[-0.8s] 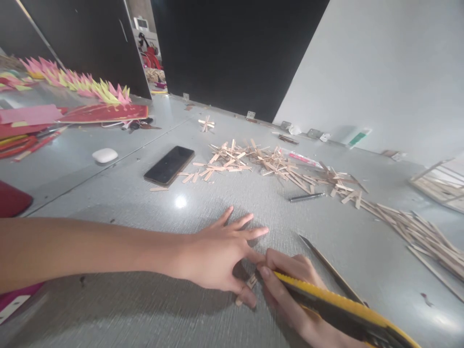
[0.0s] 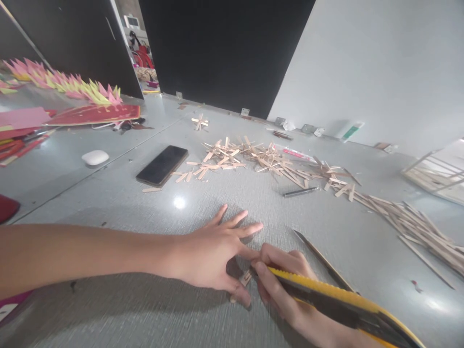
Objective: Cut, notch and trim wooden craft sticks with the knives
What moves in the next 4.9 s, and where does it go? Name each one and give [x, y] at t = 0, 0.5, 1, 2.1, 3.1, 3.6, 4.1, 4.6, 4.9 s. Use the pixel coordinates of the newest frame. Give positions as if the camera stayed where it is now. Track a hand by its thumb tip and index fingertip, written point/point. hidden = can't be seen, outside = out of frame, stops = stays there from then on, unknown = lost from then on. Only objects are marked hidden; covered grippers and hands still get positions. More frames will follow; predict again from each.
left hand: [256, 320]/[271, 271] [256, 314]/[265, 272] [254, 316]/[267, 272] [253, 311]/[265, 275] [252, 311]/[273, 269] [257, 321]/[267, 277] [258, 323]/[261, 279] [259, 326]/[268, 276] [259, 325]/[268, 277]

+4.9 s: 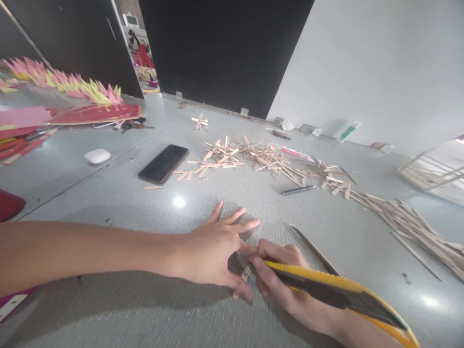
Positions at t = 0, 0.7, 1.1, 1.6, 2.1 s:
left hand: [257, 313]/[266, 270] [260, 303]/[249, 277] [255, 308]/[262, 270] [257, 307]/[256, 271] [257, 308]/[258, 272]

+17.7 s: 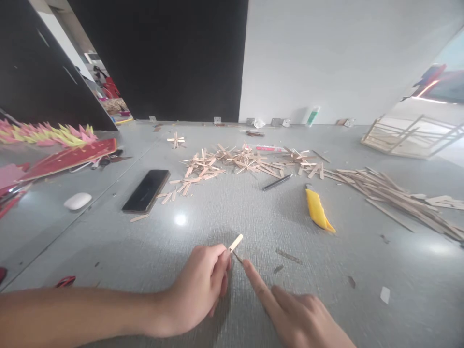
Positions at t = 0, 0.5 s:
slim metal knife: [242, 262] [239, 253]
right hand: [285, 307]/[248, 263] [277, 280]/[241, 252]

